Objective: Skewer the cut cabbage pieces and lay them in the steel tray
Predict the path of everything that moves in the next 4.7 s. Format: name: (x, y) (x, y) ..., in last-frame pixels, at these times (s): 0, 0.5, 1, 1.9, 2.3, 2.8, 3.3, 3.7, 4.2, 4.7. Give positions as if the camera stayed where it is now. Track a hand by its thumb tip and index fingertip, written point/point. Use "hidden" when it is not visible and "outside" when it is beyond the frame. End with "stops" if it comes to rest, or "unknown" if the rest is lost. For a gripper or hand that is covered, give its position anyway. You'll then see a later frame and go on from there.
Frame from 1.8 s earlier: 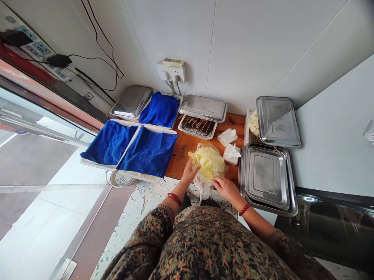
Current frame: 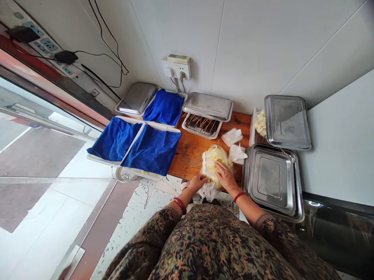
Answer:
plastic bag of cabbage skewers: (215, 168) (216, 167) (219, 165) (216, 171) (220, 178) stops
cabbage skewer: hidden hidden (220, 163) (227, 154) (232, 153) (229, 166) (229, 161) (235, 166) (240, 168) (266, 159)
left hand: (206, 178)/(207, 181) (211, 177)/(213, 178) (216, 183)/(220, 176) (215, 206)/(215, 202) (214, 176)/(216, 173) (221, 164)/(222, 137) (225, 159)/(223, 158) (230, 163)/(228, 162) (234, 162)/(237, 151) (238, 148)/(238, 145)
right hand: (218, 172)/(213, 162) (225, 173)/(222, 167) (218, 176)/(216, 175) (225, 174)/(222, 174) (243, 178)/(238, 176) (251, 189)/(246, 191) (255, 178)/(252, 182) (261, 182)/(258, 190) (265, 185)/(258, 191) (269, 188)/(256, 185)

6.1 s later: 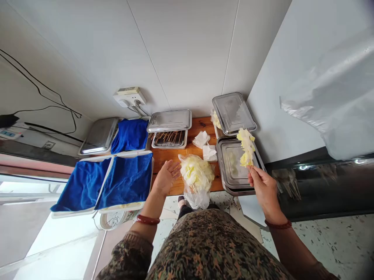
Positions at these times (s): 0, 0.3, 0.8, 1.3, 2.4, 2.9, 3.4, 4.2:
cabbage skewer: (247, 148) (237, 154) (235, 157) stops
cabbage skewer: hidden hidden hidden hidden hidden hidden (191, 174) (180, 177)
left hand: (168, 161)/(174, 161) (171, 167)/(177, 166) (175, 168)/(180, 167) (174, 171)/(179, 171) (179, 177)/(180, 180) (186, 183)/(186, 182) unknown
right hand: (250, 171)/(245, 167) (236, 171)/(232, 171) (232, 175)/(230, 176) (232, 176)/(230, 172) (229, 172)/(228, 170) (195, 192)/(194, 195) (191, 193)/(192, 189) (191, 191)/(192, 196)

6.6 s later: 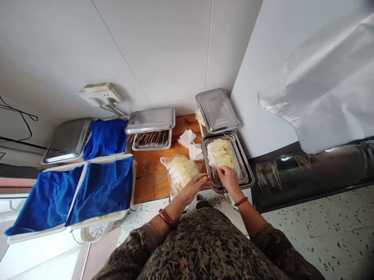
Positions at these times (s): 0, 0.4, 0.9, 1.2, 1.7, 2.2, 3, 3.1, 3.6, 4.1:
left hand: (208, 177)/(210, 175) (215, 184)/(218, 181) (178, 177)/(183, 178) (169, 185)/(172, 186) (179, 193)/(180, 192) (174, 187)/(176, 188) (172, 180)/(173, 179) (172, 179)/(174, 178) (169, 178)/(170, 177) (167, 182)/(168, 181)
right hand: (219, 169)/(216, 171) (216, 171)/(216, 175) (214, 171)/(215, 170) (177, 192)/(176, 194) (181, 193)/(184, 190) (182, 188)/(184, 192) (180, 192)/(180, 190) (179, 192)/(180, 192) (182, 193)/(183, 195) (178, 194)/(179, 198)

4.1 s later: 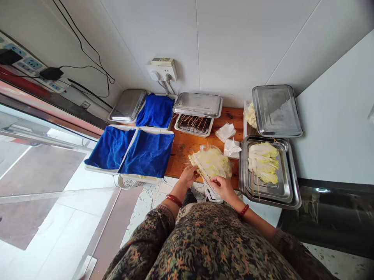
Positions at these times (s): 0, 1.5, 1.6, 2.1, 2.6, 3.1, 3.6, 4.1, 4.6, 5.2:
cabbage skewer: (203, 161) (199, 153) (200, 153) (206, 154) (215, 151) (265, 154) (267, 156) (264, 157) (262, 160) hidden
cabbage skewer: (211, 163) (230, 137) (233, 137) (214, 157) (223, 156) (272, 153) (270, 154) (266, 156) (264, 159) (263, 161)
left hand: (200, 166)/(201, 165) (191, 155)/(199, 149) (192, 155)/(200, 150) (196, 155)/(203, 152) (211, 152)/(209, 148) (257, 153)/(258, 153) (237, 159)/(238, 161) (244, 166)/(243, 167) (249, 185)/(250, 185) (205, 164)/(206, 166)
right hand: (210, 181)/(210, 185) (245, 175)/(243, 175) (242, 175)/(240, 175) (222, 184)/(218, 185) (225, 184)/(218, 178) (271, 185)/(262, 178) (264, 174)/(260, 168) (257, 174)/(253, 170) (251, 175)/(252, 179) (258, 176)/(258, 176)

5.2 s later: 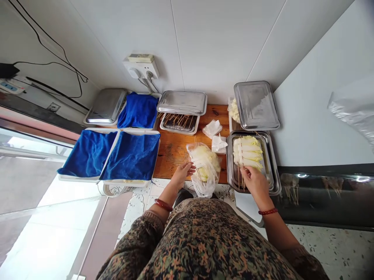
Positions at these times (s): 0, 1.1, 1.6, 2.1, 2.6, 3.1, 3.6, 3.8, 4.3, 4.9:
cabbage skewer: hidden (203, 161) (203, 161) (202, 158) (198, 152) (212, 137) (270, 141) (252, 150) (251, 153) (251, 153)
left hand: (193, 163)/(194, 165) (194, 173)/(192, 176) (189, 159)/(191, 159) (189, 142)/(189, 138) (181, 144)/(184, 144) (191, 146)/(194, 143) (220, 156)/(220, 155) (218, 159)/(218, 158) (210, 155)/(210, 155) (194, 169)/(195, 165)
right hand: (243, 169)/(244, 169) (197, 178)/(199, 174) (205, 172)/(205, 177) (207, 178)/(205, 180) (208, 171)/(206, 172) (224, 169)/(219, 168) (260, 170)/(256, 168) (249, 168)/(243, 168) (249, 165)/(246, 165) (202, 163)/(195, 159)

